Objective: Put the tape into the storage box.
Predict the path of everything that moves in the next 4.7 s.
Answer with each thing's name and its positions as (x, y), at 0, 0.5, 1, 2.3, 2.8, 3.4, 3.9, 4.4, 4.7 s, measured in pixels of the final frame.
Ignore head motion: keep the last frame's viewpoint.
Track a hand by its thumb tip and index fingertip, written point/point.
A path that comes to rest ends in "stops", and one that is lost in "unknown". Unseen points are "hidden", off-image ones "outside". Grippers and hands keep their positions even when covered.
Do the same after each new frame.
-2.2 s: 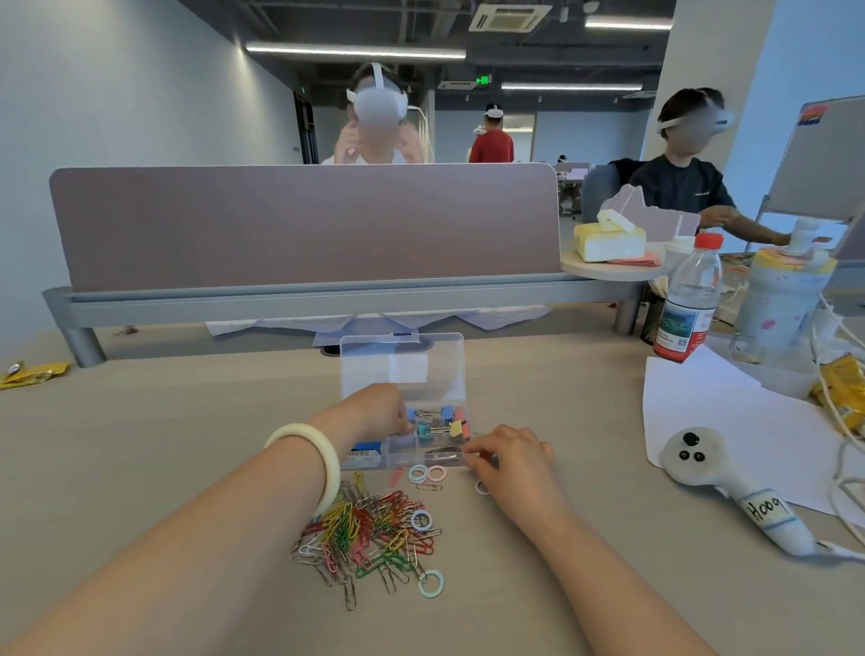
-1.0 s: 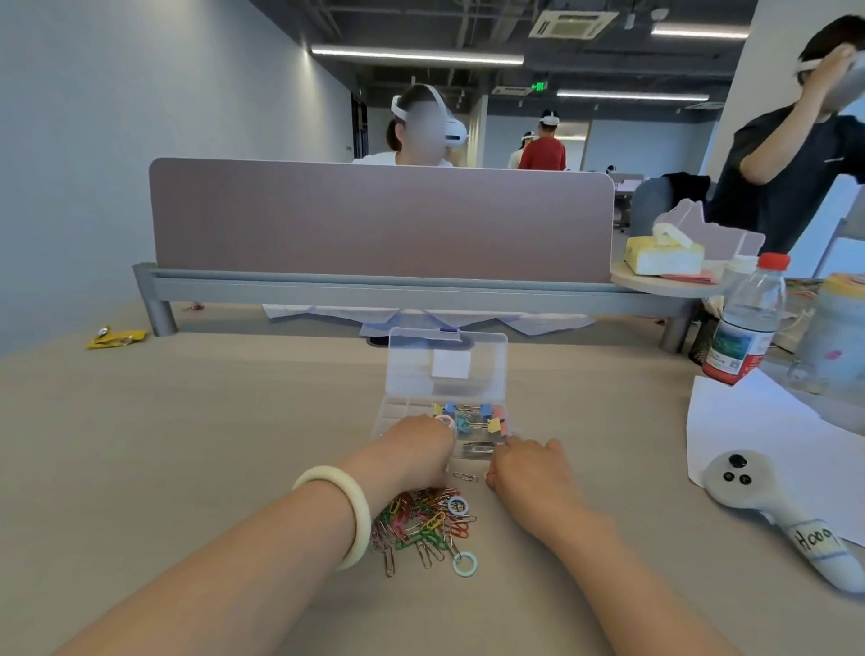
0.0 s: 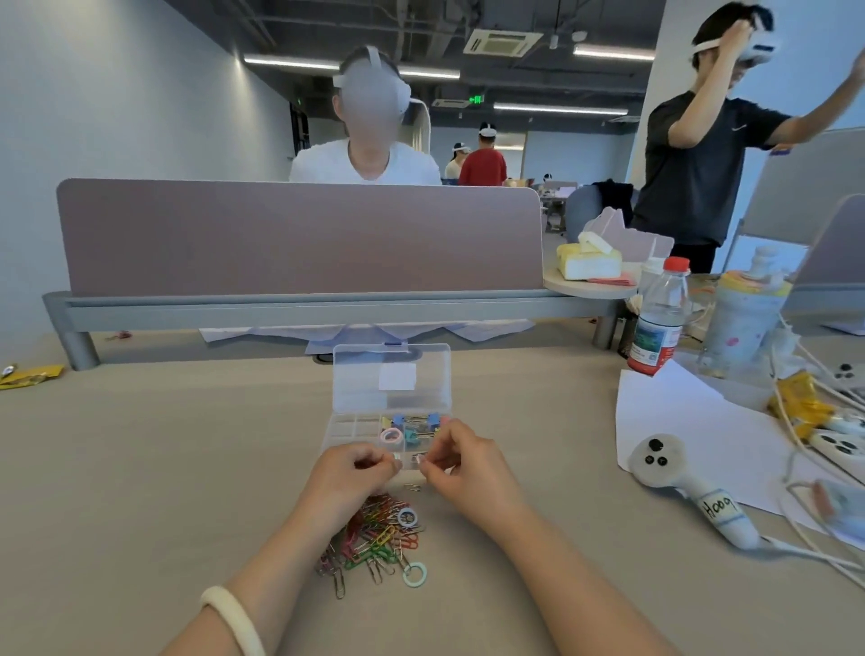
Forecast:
pale blue tape roll: (396, 463) (419, 443) (394, 437) hidden hidden hidden hidden hidden hidden
pink tape roll: (419, 461) (426, 444) (396, 438) (397, 472) (402, 476) (396, 437) (396, 441) (393, 453) (393, 453)
bluish white tape roll: (407, 517) (407, 517) (407, 516) (406, 481) (406, 482) (395, 442) (395, 446) (393, 460) (393, 460)
white tape roll: hidden hidden hidden hidden hidden (467, 486) (459, 482) (439, 485) (435, 486)
left hand: (402, 458)/(400, 476) (430, 440)/(425, 457) (397, 429)/(395, 446) (405, 468)/(409, 476) (412, 476)/(411, 491) (389, 447)/(377, 453) (399, 447)/(377, 462) (426, 564)/(427, 543) (431, 571)/(430, 554)
right hand: (419, 465)/(432, 457) (428, 451)/(444, 434) (403, 510)/(408, 493) (404, 469)/(400, 487) (410, 471)/(404, 499) (462, 488)/(467, 474) (451, 483)/(467, 477) (435, 479)/(446, 478) (430, 481)/(441, 478)

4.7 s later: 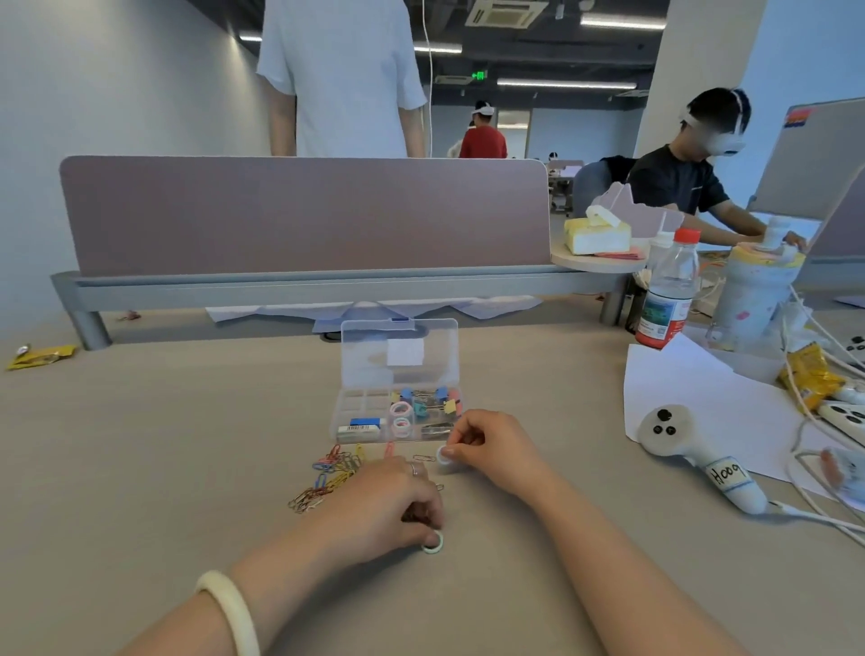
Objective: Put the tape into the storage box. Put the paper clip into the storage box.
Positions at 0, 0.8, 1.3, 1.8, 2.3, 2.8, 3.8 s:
white tape roll: (445, 454) (447, 447) (454, 444) (440, 446) (429, 437) (402, 415) (400, 426)
mint green tape roll: (432, 541) (448, 539) (452, 538) (423, 440) (423, 434) (402, 411) (402, 422)
left hand: (443, 534)/(441, 519) (448, 529)/(428, 518) (449, 531)/(427, 522) (418, 441)/(414, 455) (430, 430)/(429, 446) (396, 410)/(387, 421) (364, 470)/(352, 440)
right hand: (440, 451)/(451, 447) (444, 444)/(447, 443) (450, 441)/(455, 443) (437, 441)/(437, 443) (428, 428)/(423, 437) (442, 436)/(431, 437) (436, 447)/(439, 442)

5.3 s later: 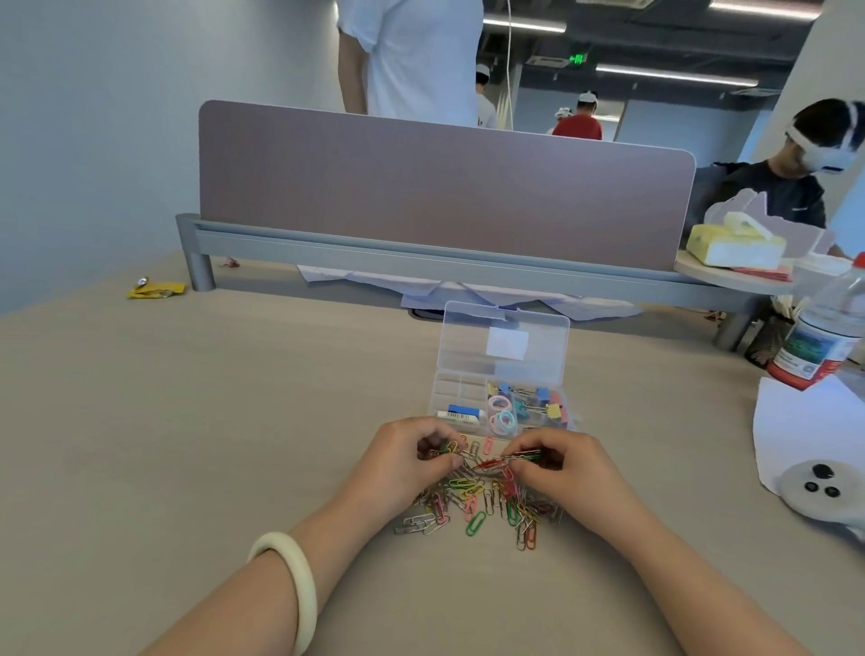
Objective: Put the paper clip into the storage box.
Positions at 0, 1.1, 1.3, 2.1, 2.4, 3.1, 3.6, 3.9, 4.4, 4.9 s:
left hand: (462, 458)/(467, 446) (463, 451)/(466, 440) (462, 450)/(465, 440) (466, 378)/(473, 367) (465, 385)/(469, 377) (457, 403)/(467, 395) (463, 482)/(468, 456) (425, 531)/(450, 472) (477, 537)/(481, 457) (474, 489)/(482, 471)
right hand: (509, 463)/(503, 456) (457, 373)/(451, 365) (469, 370)/(459, 358) (508, 447)/(496, 447) (509, 449)/(498, 446) (510, 442)/(496, 433) (500, 458)/(478, 446) (551, 536)/(526, 462) (488, 534)/(477, 456) (482, 491)/(477, 467)

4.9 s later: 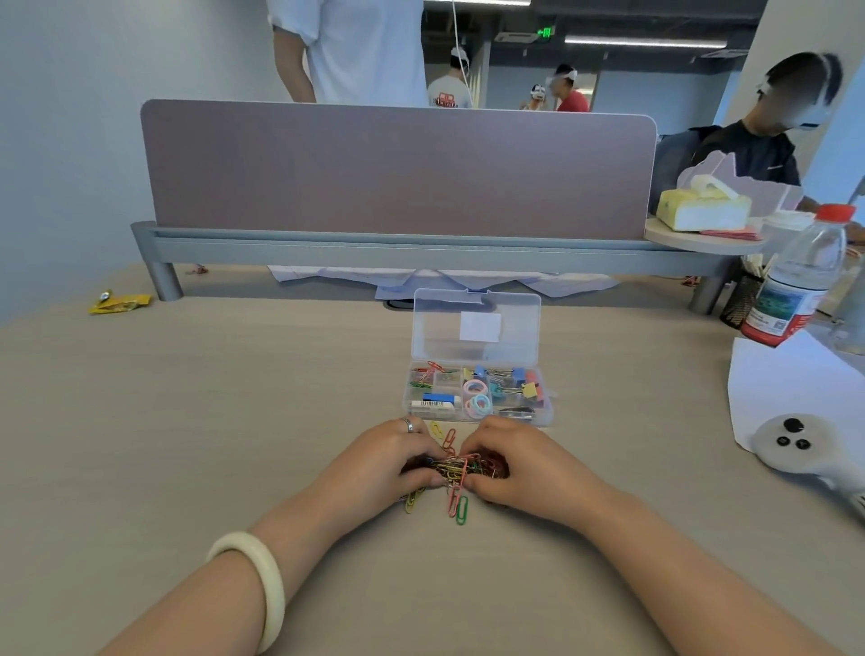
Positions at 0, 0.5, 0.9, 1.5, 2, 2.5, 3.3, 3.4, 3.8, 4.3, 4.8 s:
left hand: (449, 475)/(457, 457) (442, 463)/(439, 455) (427, 380)/(422, 380) (423, 374)/(431, 369) (414, 360)/(421, 355) (414, 362)/(423, 359) (452, 457)/(463, 440) (440, 469)/(459, 458) (413, 505)/(422, 469) (451, 517)/(452, 449) (446, 474)/(450, 464)
right hand: (458, 477)/(452, 453) (472, 465)/(474, 462) (471, 450)/(476, 448) (480, 424)/(484, 417) (432, 352)/(435, 344) (445, 350)/(429, 342) (499, 446)/(470, 433) (500, 447)/(471, 435) (506, 501)/(482, 456) (452, 517)/(440, 438) (459, 470)/(446, 458)

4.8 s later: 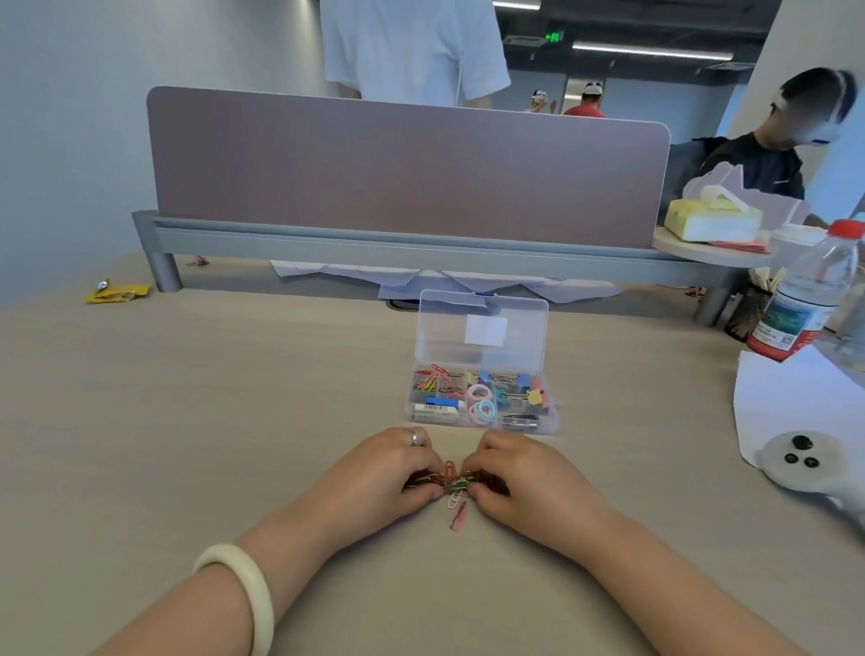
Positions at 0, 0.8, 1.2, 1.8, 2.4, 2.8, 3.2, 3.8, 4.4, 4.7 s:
left hand: (449, 482)/(453, 471) (443, 460)/(443, 455) (444, 455)/(441, 449) (442, 455)/(440, 449) (441, 458)/(442, 452) (443, 459)/(442, 452) (442, 459)/(438, 454) (442, 415)/(446, 415) (455, 366)/(456, 363) (448, 362)/(455, 356)
right hand: (463, 478)/(450, 465) (483, 418)/(477, 428) (437, 340)/(435, 344) (442, 373)/(434, 366) (442, 360)/(426, 358) (448, 362)/(439, 363) (441, 374)/(422, 373) (475, 509)/(470, 441) (459, 530)/(457, 435) (457, 524)/(456, 434)

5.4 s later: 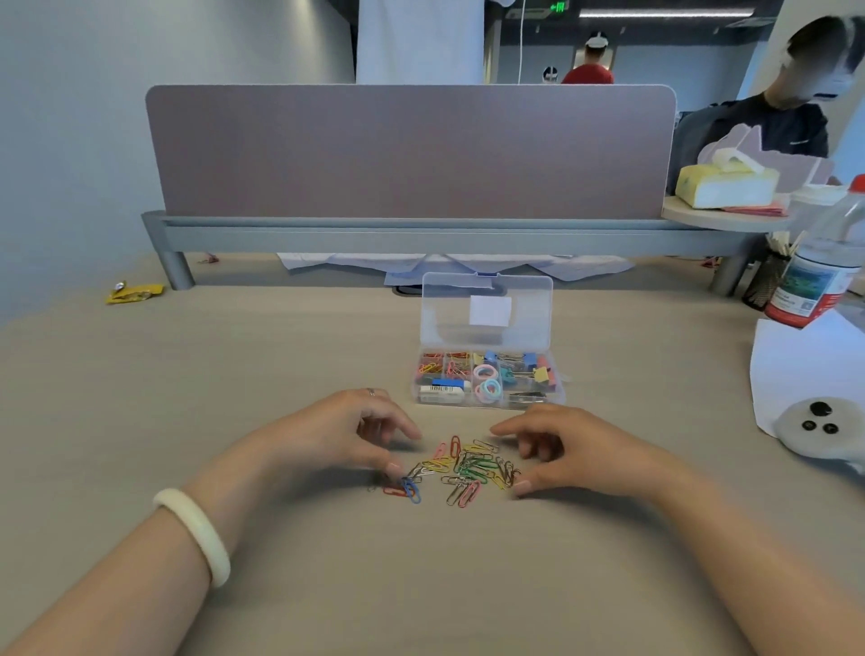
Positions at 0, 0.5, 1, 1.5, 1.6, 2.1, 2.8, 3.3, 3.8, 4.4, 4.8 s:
left hand: (409, 474)/(424, 441) (446, 483)/(442, 446) (458, 475)/(457, 456) (454, 456)/(456, 448) (452, 455)/(453, 448) (452, 444)/(447, 439) (446, 440)/(446, 436) (423, 360)/(425, 359) (438, 344)/(446, 334) (427, 496)/(422, 452) (449, 462)/(451, 448)
right hand: (507, 487)/(485, 429) (483, 482)/(471, 423) (456, 477)/(446, 454) (475, 463)/(477, 456) (479, 461)/(482, 457) (461, 349)/(463, 354) (451, 356)/(449, 353) (496, 436)/(492, 435) (492, 434)/(487, 423) (502, 495)/(486, 428) (481, 465)/(470, 441)

